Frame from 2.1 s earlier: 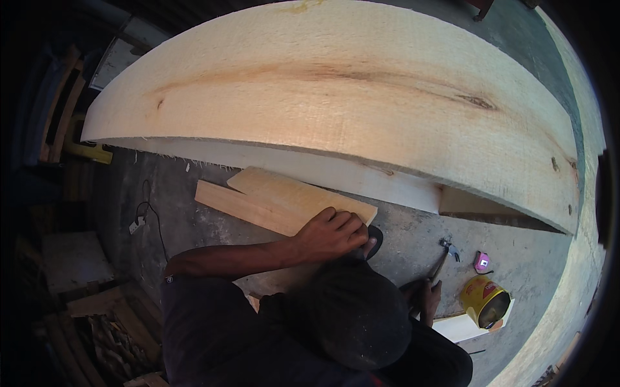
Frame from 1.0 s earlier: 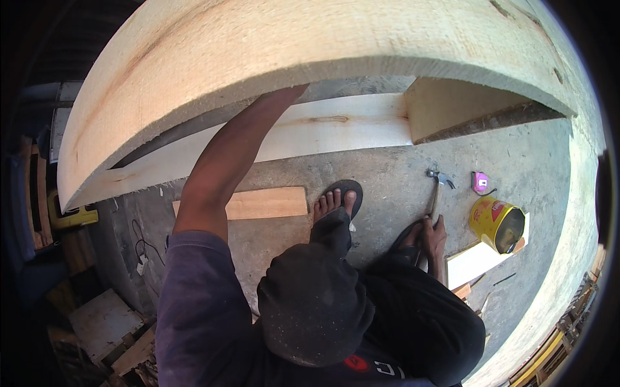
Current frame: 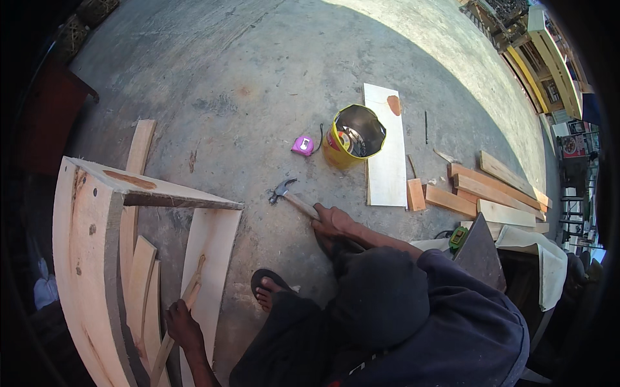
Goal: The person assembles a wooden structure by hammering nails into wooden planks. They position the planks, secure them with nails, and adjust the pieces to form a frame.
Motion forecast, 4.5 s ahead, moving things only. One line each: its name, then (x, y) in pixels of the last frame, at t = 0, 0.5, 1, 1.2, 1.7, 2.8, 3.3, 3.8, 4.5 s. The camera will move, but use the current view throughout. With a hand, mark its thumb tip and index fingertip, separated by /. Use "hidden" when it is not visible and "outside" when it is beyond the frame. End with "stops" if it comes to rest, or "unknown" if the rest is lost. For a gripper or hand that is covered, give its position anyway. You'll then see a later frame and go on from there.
narrow tapered wooden plank: (176, 324) (189, 284) (178, 286) (178, 286) (178, 286) (178, 286) hidden hidden hidden
claw hammer: (301, 204) (320, 203) stops
white board with brown knot: (387, 145) (387, 145) (387, 145) (381, 148) (379, 154) (402, 135) (377, 144) stops
left hand: (185, 310)/(182, 307) (186, 279)/(182, 269) (139, 278)/(127, 269) (170, 281)/(159, 274) (221, 267)/(209, 263) (246, 274)/(239, 266) (220, 272)/(218, 267) (233, 236)/(232, 230) (273, 183)/(269, 176)
right hand: (314, 223)/(319, 211) (374, 189)/(395, 176) (376, 191)/(405, 179) (382, 188)/(405, 180) (385, 174)/(389, 179) (402, 154)/(405, 157) (376, 167)/(379, 171) (387, 164)/(395, 159) (472, 219)/(481, 214)

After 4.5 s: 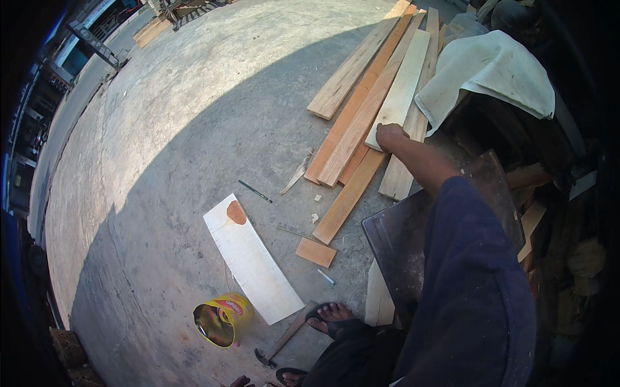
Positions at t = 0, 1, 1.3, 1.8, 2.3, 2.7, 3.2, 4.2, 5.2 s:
bark-covered wood slab: (401, 89) (523, 109) (518, 258) (463, 293) (454, 254) (440, 252) (419, 267) (316, 224) (272, 198)
small table saw with green slot: (412, 242) (412, 242) (412, 242) (412, 242) (438, 213) (432, 217) (417, 235) (442, 227) (442, 227)
metal try square with red handle: hidden (483, 310) (483, 310) (483, 310) (483, 310) (483, 310) (483, 310) (491, 320) (486, 367)
blue-handled hand saw: hidden (471, 310) (471, 310) (471, 310) (471, 310) (471, 310) (471, 310) (471, 310) (479, 325)
left hand: outside/(246, 380) (218, 332)/(219, 312) (267, 350)/(272, 325) (350, 216)/(344, 205) (374, 183)/(360, 183) (356, 205)/(339, 209) (323, 272)/(320, 277) (295, 198)/(284, 212) (274, 183)/(261, 177)

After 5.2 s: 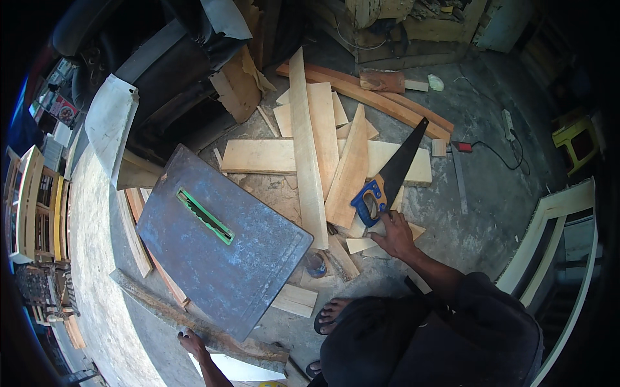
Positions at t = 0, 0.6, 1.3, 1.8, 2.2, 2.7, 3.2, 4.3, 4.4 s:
blue-handled hand saw: (389, 176) (428, 138) stops
small tin can: (317, 263) (317, 263) (317, 263) (317, 263) (317, 263) (319, 263) (348, 267) (436, 205) (436, 205)
left hand: (183, 327)/(181, 331) (196, 304)/(204, 298) (201, 298)/(207, 293) (200, 297)/(208, 292) (202, 301)/(212, 296) (219, 323)/(218, 321) (183, 228)/(194, 220) (204, 275)/(201, 271) (204, 274)/(201, 270)
right hand: (374, 236)/(381, 214) (331, 288)/(323, 279) (276, 300)/(267, 292) (272, 301)/(265, 292) (266, 303)/(264, 293) (321, 274)/(332, 250) (345, 272)/(352, 254) (329, 190)/(339, 178) (318, 184)/(331, 173)

